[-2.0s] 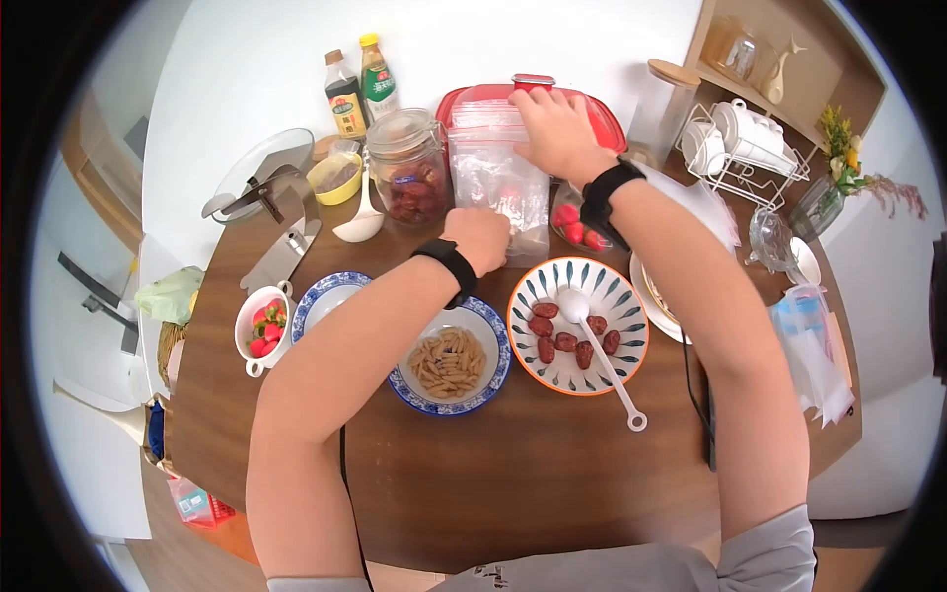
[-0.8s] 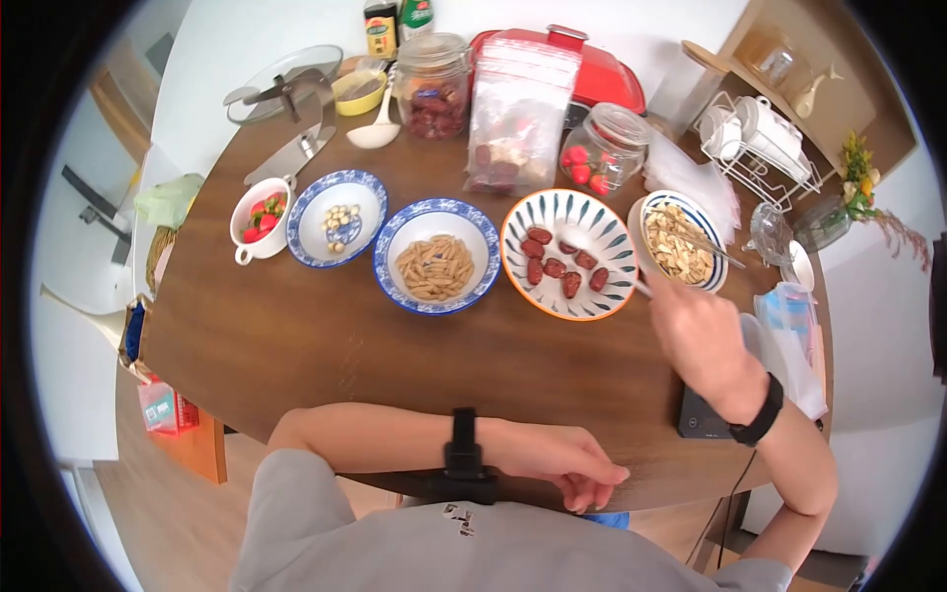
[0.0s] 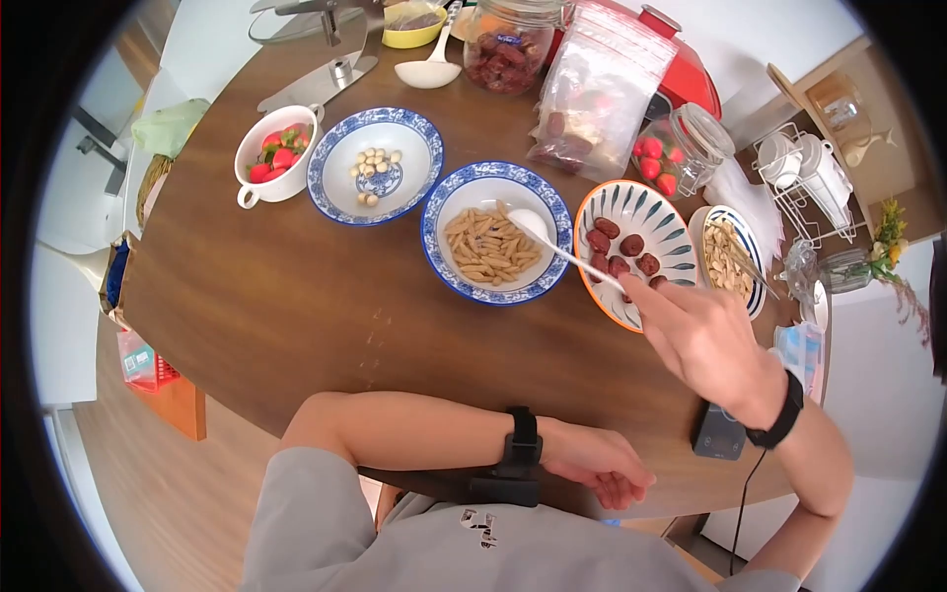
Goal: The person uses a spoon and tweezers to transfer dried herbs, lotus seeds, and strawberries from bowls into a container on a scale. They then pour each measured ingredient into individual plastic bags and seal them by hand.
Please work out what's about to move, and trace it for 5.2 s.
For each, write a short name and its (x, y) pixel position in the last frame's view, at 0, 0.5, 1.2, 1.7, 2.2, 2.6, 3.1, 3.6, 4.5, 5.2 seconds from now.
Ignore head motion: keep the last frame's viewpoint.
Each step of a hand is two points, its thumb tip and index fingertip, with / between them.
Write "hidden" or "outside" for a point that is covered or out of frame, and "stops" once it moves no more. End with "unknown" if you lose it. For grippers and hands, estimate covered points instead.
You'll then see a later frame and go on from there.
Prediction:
long-handled white plastic spoon: (574, 259) (531, 284) (535, 266) (656, 300) (781, 418) (779, 422) (631, 294) (578, 262) (534, 284) (521, 261)
portion of tan dried herb pieces: (491, 244) (470, 246) (481, 221) (602, 233) (776, 373) (746, 379) stops
right hand: (654, 316)/(635, 281) (602, 332)/(580, 319) (598, 322)/(577, 334) (712, 381)/(690, 385) (780, 479)/(769, 475) (786, 471)/(790, 463) (710, 376)/(715, 349) (659, 311)/(647, 279) (604, 325)/(581, 321) (582, 315)/(565, 325)

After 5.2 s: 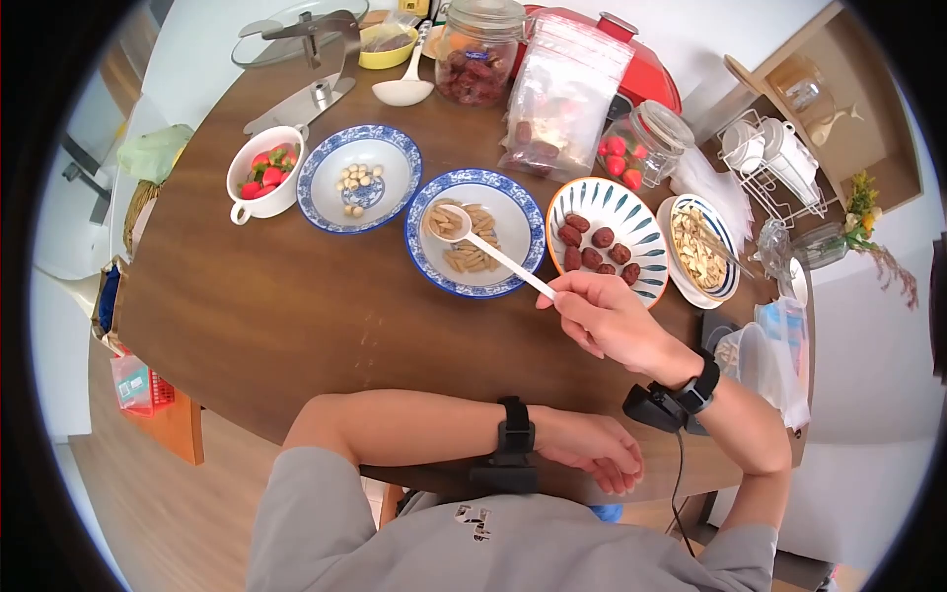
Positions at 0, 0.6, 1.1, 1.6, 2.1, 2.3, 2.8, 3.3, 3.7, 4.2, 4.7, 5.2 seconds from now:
long-handled white plastic spoon: (499, 256) (625, 268) (769, 392) (763, 346) (528, 239) (514, 258) (523, 275) stops
clear zip bag with red seal line: (793, 378) (793, 378) (793, 378) (793, 378) (793, 378) (793, 378) (793, 378) (781, 381) (845, 405) (720, 456) (740, 460) (777, 409)
left hand: (638, 470)/(635, 481) (639, 468)/(636, 480) (636, 464)/(638, 477) (637, 463)/(638, 476) (635, 467)/(633, 480) (638, 469)/(636, 483) (633, 467)/(636, 476) (635, 465)/(636, 476) (710, 484)/(732, 471) (746, 471)/(791, 463) (745, 470)/(756, 464) (763, 508)/(800, 337)
right hand: (558, 300)/(544, 312) (686, 341)/(667, 347) (777, 444)/(769, 440) (789, 411)/(791, 387) (591, 297)/(582, 260) (560, 318)/(568, 275) (820, 399)/(824, 394) (806, 411)/(797, 419) (868, 424)/(863, 429) (769, 476)/(778, 476) (781, 497)/(795, 482) (816, 466)/(828, 464)

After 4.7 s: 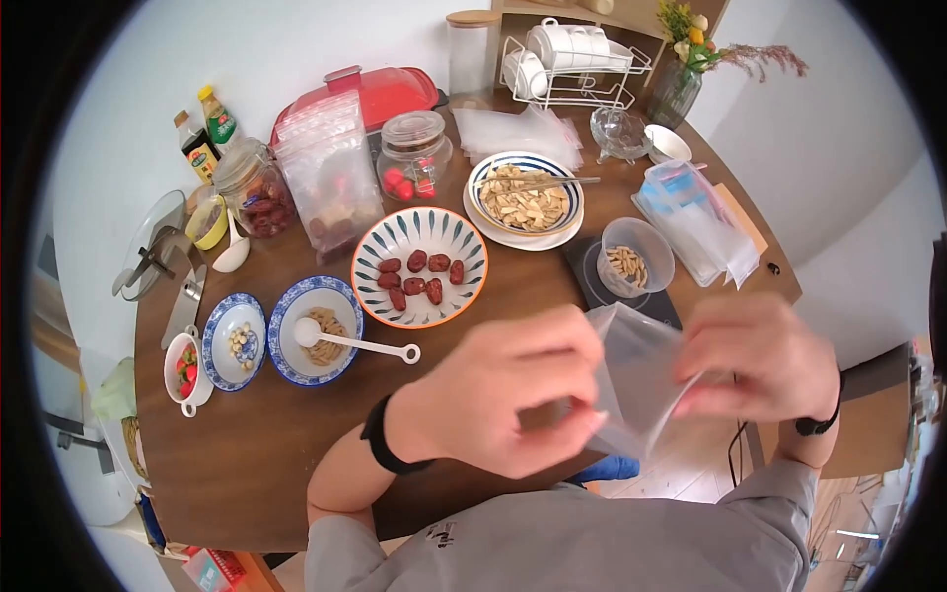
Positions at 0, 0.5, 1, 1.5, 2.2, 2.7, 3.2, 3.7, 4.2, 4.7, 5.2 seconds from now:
clear round plastic container: (635, 258) (635, 258) (635, 258) (635, 258) (645, 253) (651, 247) (616, 256) (616, 252) (657, 211) (629, 254) (630, 253)
clear zip bag with red seal line: (636, 377) (641, 302) (641, 309) (591, 363) (584, 362) (580, 368) (581, 364) (582, 358) (585, 335) (570, 346) (561, 388)
portion of tan dried herb pieces: (626, 265) (626, 265) (626, 265) (626, 265) (634, 259) (637, 252) (611, 265) (594, 289) (574, 334) (555, 374) (538, 408)
left hand: (577, 411)/(577, 402) (567, 464)/(585, 221) (598, 455)/(613, 252) (607, 433)/(615, 272) (610, 364)/(610, 290) (610, 348)/(603, 297) (608, 334)/(597, 281) (613, 343)/(602, 272) (615, 368)/(593, 262) (593, 396)/(598, 310) (541, 416)/(572, 353)
right hand: (684, 405)/(694, 378) (695, 352)/(721, 335) (696, 361)/(718, 346) (676, 388)/(701, 332) (674, 256)/(677, 280) (706, 238)/(725, 278) (678, 280)/(706, 297) (676, 297)/(711, 314) (706, 219)/(725, 256) (671, 264)/(668, 299) (672, 318)/(685, 332)

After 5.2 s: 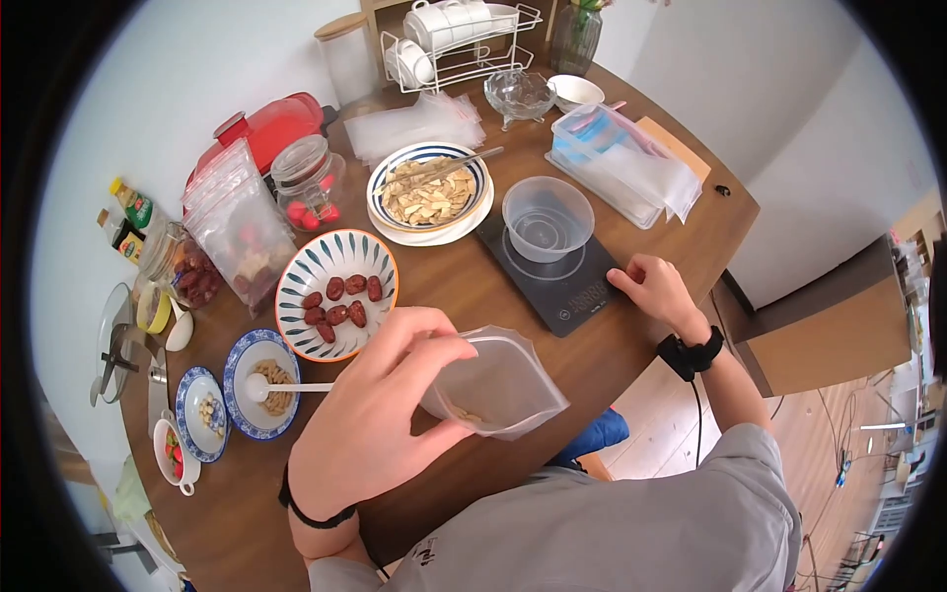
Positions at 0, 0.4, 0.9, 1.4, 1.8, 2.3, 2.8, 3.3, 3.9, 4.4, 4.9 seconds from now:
clear zip bag with red seal line: (496, 385) (476, 362) (455, 240) (490, 253) (472, 334) (426, 405) (411, 437) (393, 466) (392, 532) (402, 533) (235, 408)
portion of tan dried herb pieces: (471, 414) (488, 394) (514, 363) (511, 383) hidden hidden hidden hidden hidden hidden hidden
left hand: (463, 429)/(469, 361) (465, 379)/(447, 359) (485, 352)/(497, 321) (482, 346)/(506, 338) (485, 370)/(499, 360) (476, 387)/(485, 368) (446, 389)/(474, 378) (457, 417)/(469, 406) (487, 491)/(481, 471) (457, 495)/(431, 477) (180, 395)/(192, 388)
right hand: (614, 273)/(634, 283) (591, 351)/(574, 298) (555, 315)/(548, 301) (545, 336)/(550, 341) (548, 357)/(547, 351) (546, 379)/(554, 377) (545, 389)/(561, 391) (534, 407)/(553, 404) (543, 472)/(580, 444) (561, 459)/(626, 416) (317, 356)/(330, 271)

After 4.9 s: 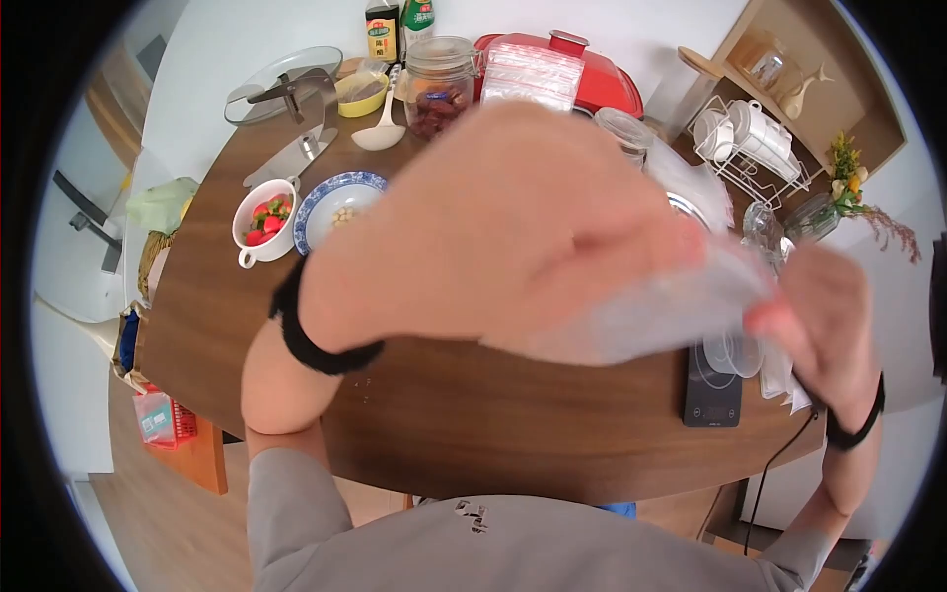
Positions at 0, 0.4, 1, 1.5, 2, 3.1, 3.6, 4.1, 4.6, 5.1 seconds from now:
long-handled white plastic spoon: (486, 288) (486, 288) (486, 288) (486, 288) (486, 288) (493, 236) (380, 187) (386, 193) (386, 206) (372, 201)
clear zip bag with red seal line: (651, 308) (536, 95) (522, 136) (517, 141) (517, 119) (508, 111) stops
portion of tan dried herb pieces: hidden (509, 171) (513, 195) hidden hidden (476, 182) hidden hidden hidden hidden
left hand: (653, 250)/(633, 248) (485, 19)/outside (489, 143)/(487, 140) (506, 203)/(499, 202) (508, 199)/(510, 189) (380, 370)/(393, 365) (595, 443)/(595, 463) stops
right hand: (737, 340)/(787, 310) (582, 36)/(591, 42) (528, 86)/(534, 90) (531, 109)/(536, 101) (530, 69)/(532, 58) (563, 254)/(555, 241) (434, 185)/(415, 176) (446, 189)/(417, 176) (449, 202)/(416, 188) (433, 193)/(399, 181)

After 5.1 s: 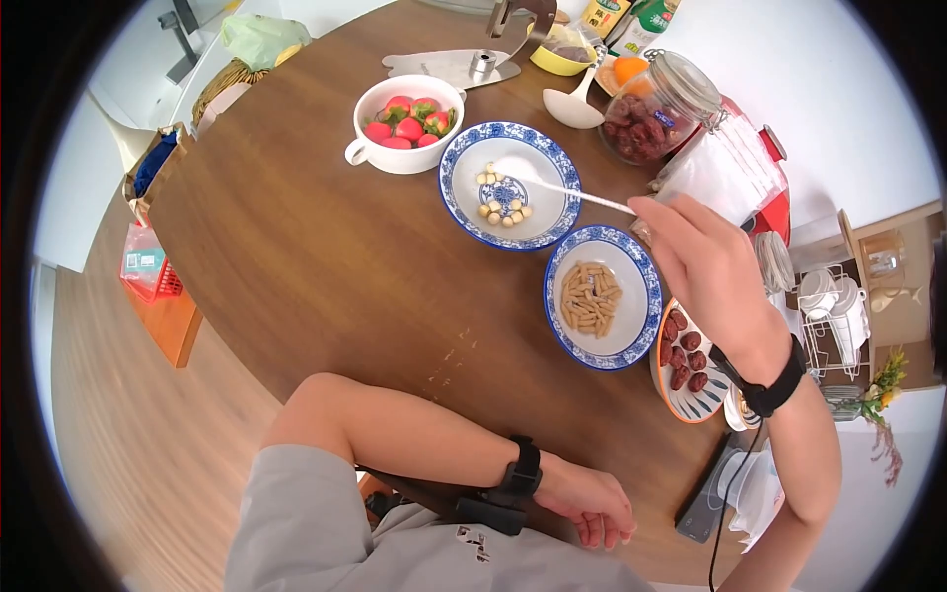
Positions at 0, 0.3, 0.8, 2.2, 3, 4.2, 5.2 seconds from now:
long-handled white plastic spoon: (565, 189) (536, 184) (558, 225) (589, 217) (587, 188) (544, 183) (573, 238)
right hand: (659, 245)/(641, 210) (622, 228)/(608, 200) (660, 264)/(639, 232) (679, 251)/(660, 227) (666, 234)/(647, 207) (626, 224)/(610, 198) (632, 296)/(619, 269)

